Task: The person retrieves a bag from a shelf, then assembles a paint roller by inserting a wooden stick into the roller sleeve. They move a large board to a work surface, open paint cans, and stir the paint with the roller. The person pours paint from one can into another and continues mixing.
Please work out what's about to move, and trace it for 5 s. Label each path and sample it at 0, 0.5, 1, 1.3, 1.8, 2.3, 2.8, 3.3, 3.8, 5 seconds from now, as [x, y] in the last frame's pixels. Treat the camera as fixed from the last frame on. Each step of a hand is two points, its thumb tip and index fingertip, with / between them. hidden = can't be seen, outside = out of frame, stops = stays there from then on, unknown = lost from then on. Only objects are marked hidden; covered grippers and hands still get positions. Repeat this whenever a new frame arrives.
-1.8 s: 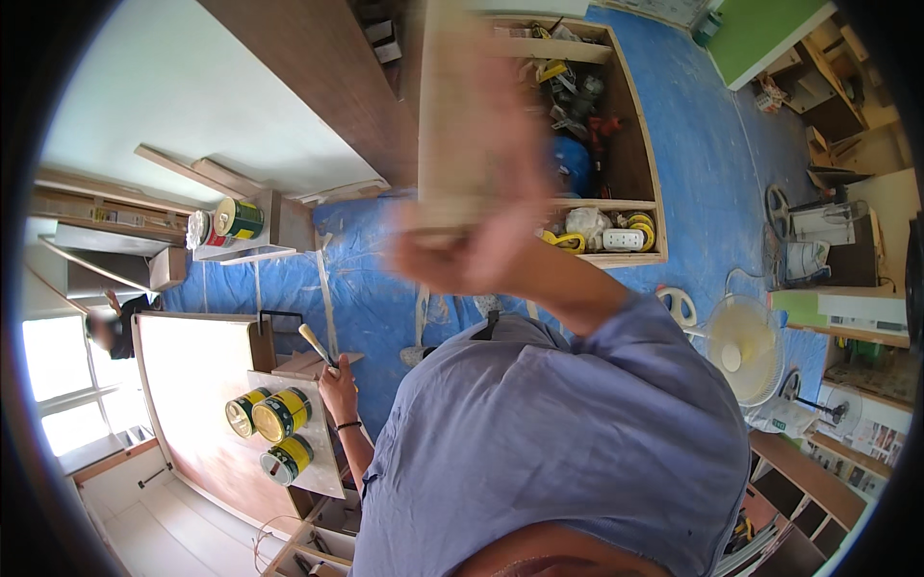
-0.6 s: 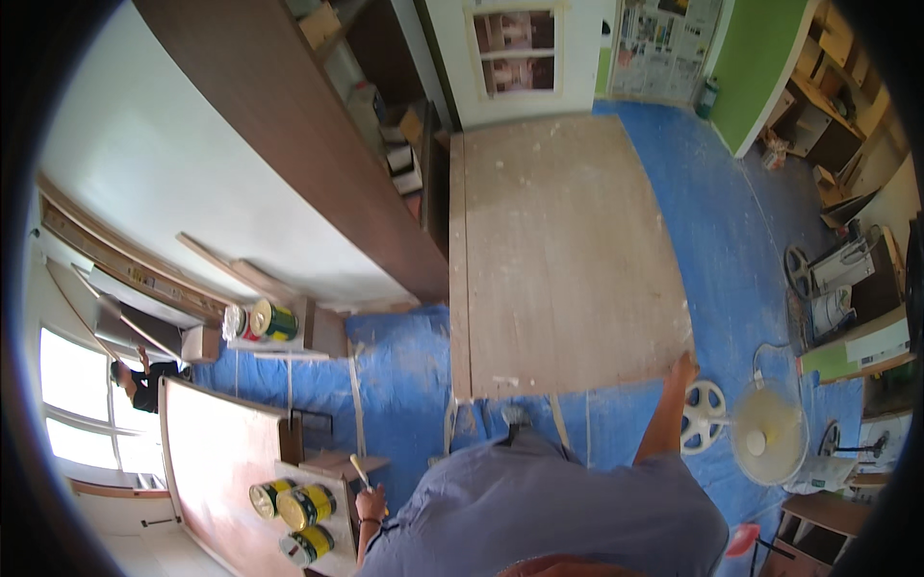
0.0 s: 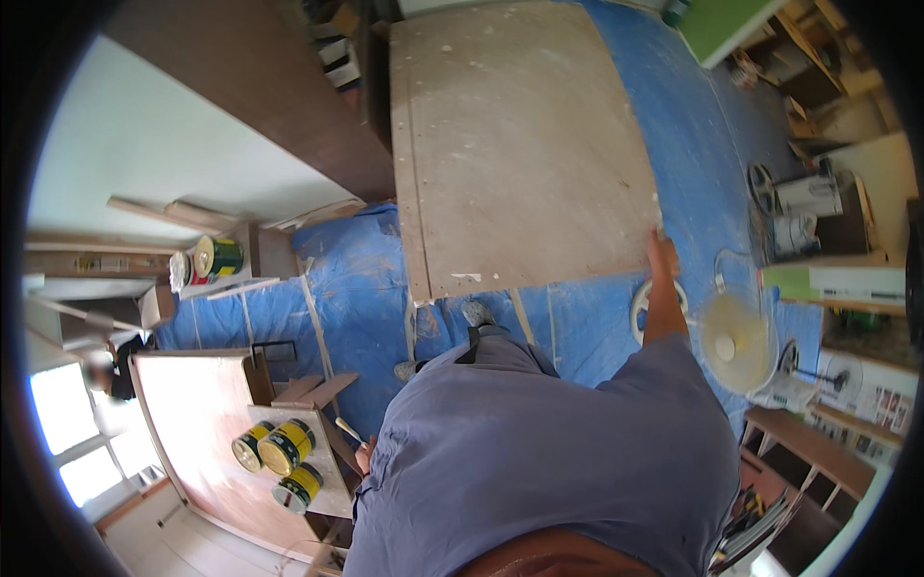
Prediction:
small paintbrush: [352, 434] [337, 424] [374, 431] [410, 447] hidden hidden hidden hidden [413, 402] [327, 465]
left hand: [372, 435]/[370, 448] [359, 423]/[362, 437] [396, 425]/[398, 440] [423, 436]/[421, 452] [429, 339]/[417, 359] [436, 298]/[421, 313] [445, 299]/[432, 309] [459, 302]/[447, 307] [426, 354]/[418, 353] [336, 462]/[351, 467]
right hand: [650, 227]/[664, 242] [656, 218]/[667, 226] [661, 166]/[658, 171] [632, 129]/[626, 132] [593, 111]/[581, 114] [600, 114]/[599, 123] [612, 108]/[613, 114] [614, 123]/[628, 125] [571, 174]/[574, 165] [247, 378]/[248, 379]

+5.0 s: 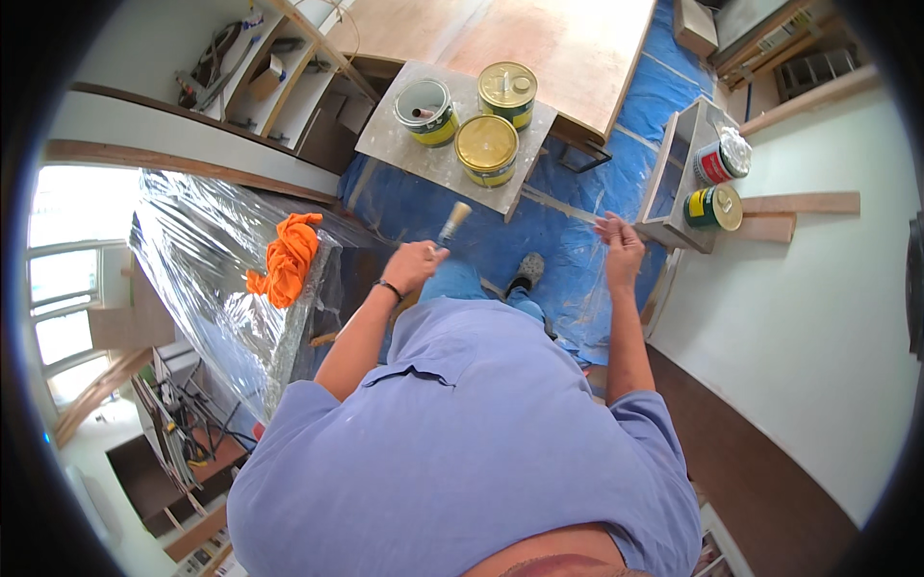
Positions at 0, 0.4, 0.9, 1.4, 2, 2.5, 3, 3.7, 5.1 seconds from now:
small paintbrush: [448, 229] [377, 205] [385, 156] [400, 139] [395, 128] [391, 118] stops
flat wooden stirring stick: hidden [379, 288] [385, 234] [392, 189] [396, 94] [396, 106] stops
small paint roller: [422, 113] [422, 113] [422, 113] [422, 113] [422, 113] [441, 116] [433, 117] [420, 115] [376, 141]
left hand: [447, 255]/[431, 262] [387, 207]/[389, 227] [390, 166]/[386, 174] [392, 121]/[385, 140] [403, 88]/[400, 94] [444, 133]/[440, 128] [436, 126]/[436, 126] [415, 126]/[419, 124] [316, 170]/[339, 158]
right hand: [608, 223]/[605, 214] [548, 177]/[569, 154] [469, 167]/[516, 129] [467, 164]/[511, 129] [466, 166]/[510, 132] [447, 125]/[444, 90] [449, 132]/[443, 93] [445, 143]/[443, 94] [414, 65]/[403, 73]

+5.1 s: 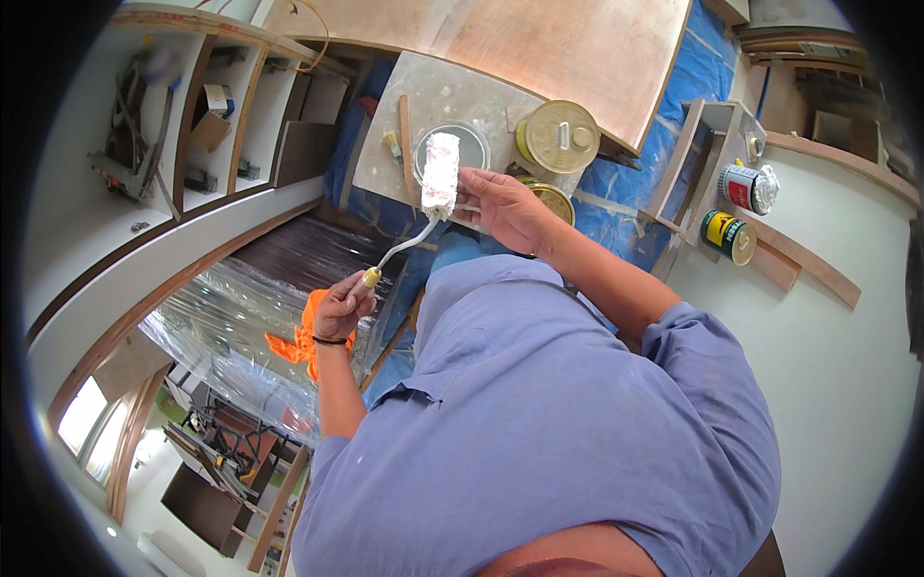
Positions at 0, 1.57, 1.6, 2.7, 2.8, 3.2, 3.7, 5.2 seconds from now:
small paint roller: [409, 242] [384, 218] [385, 218] [417, 214] [419, 215] [413, 209] [420, 201] [435, 181]
left hand: [348, 302]/[366, 269] [383, 263]/[387, 258] [384, 265]/[387, 262] [417, 242]/[408, 240] [421, 244]/[412, 242] [418, 234]/[406, 229] [402, 214]/[393, 205] [678, 226]/[683, 206]
right hand: [466, 171]/[444, 174] [551, 173]/[547, 179] [562, 175]/[558, 182] [636, 254]/[633, 253] [634, 258]/[630, 257] [646, 279]/[642, 277] [691, 270]/[688, 269] [754, 242]/[746, 243]

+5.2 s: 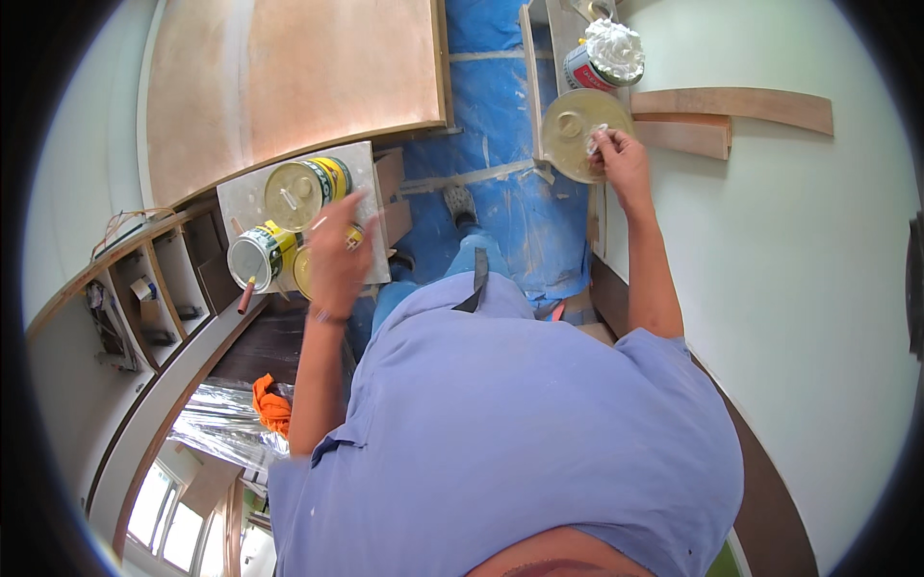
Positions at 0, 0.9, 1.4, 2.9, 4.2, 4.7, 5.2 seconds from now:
green and yellow can with spout and handle: [586, 136] [479, 204] [484, 173] [284, 229] [258, 218] [252, 221] [240, 232]
small metal spout cap: [569, 124] [303, 302] hidden hidden hidden hidden hidden
left hand: [369, 223]/[357, 200] [288, 291]/[298, 290] [493, 215]/[471, 203] [238, 272]/[249, 266] [241, 272]/[252, 259] [239, 278]/[250, 262] [235, 285]/[244, 270]
right hand: [597, 130]/[591, 139] [507, 229]/[498, 234] [493, 193]/[483, 187] [285, 230]/[287, 200] [237, 229]/[235, 191] [226, 230]/[225, 193] [207, 249]/[205, 210]

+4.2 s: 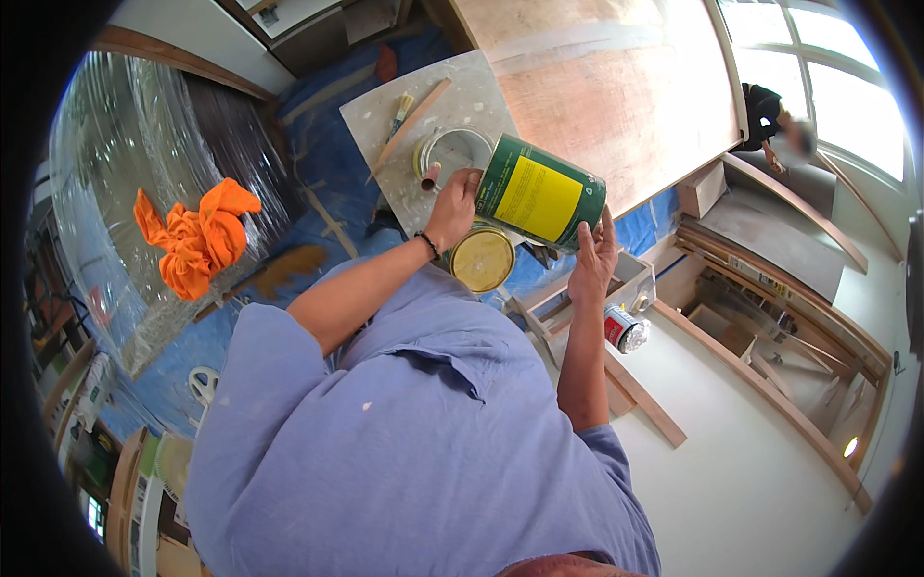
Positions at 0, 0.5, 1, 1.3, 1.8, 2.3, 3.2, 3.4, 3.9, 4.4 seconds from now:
green and yellow can with spout and handle: [540, 193] [535, 186] [533, 181] [533, 179] [535, 175] [536, 174] [533, 173] [533, 172] [519, 171] [514, 170]
left hand: [474, 174]/[480, 177] [465, 170]/[474, 174] [462, 170]/[474, 174] [461, 172]/[474, 176] [462, 172]/[476, 174] [462, 172]/[477, 176] [461, 173]/[477, 179] [460, 173]/[475, 179] [449, 177]/[463, 180] [447, 177]/[459, 175]
right hand: [582, 225]/[600, 206] [582, 210]/[597, 190] [581, 201]/[600, 181] [578, 198]/[601, 175] [579, 194]/[605, 171] [580, 193]/[604, 170] [575, 191]/[604, 164] [575, 189]/[602, 163] [565, 180]/[587, 157] [561, 175]/[583, 152]

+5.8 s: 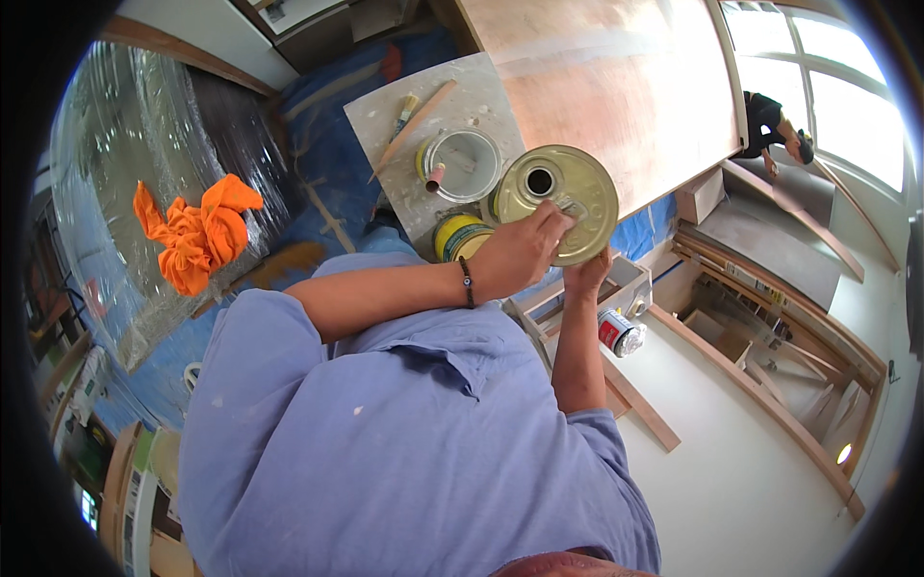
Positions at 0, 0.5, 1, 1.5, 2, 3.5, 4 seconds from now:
green and yellow can with spout and handle: [556, 203] [606, 251] [591, 346] [576, 356] [581, 364] [589, 393] [570, 362]
small metal spout cap: hidden hidden hidden hidden [619, 377] [597, 386] [573, 354]
left hand: [555, 250]/[573, 221] [594, 314]/[629, 294] [593, 395]/[606, 385] [607, 396]/[633, 384] [608, 381]/[621, 379] [582, 395]/[581, 386] [561, 346]/[558, 339]
right hand: [605, 232]/[596, 212] [607, 272]/[595, 247] [562, 333]/[548, 308] [573, 350]/[570, 321] [579, 362]/[577, 336] [592, 404]/[584, 396] [578, 363]/[579, 363]

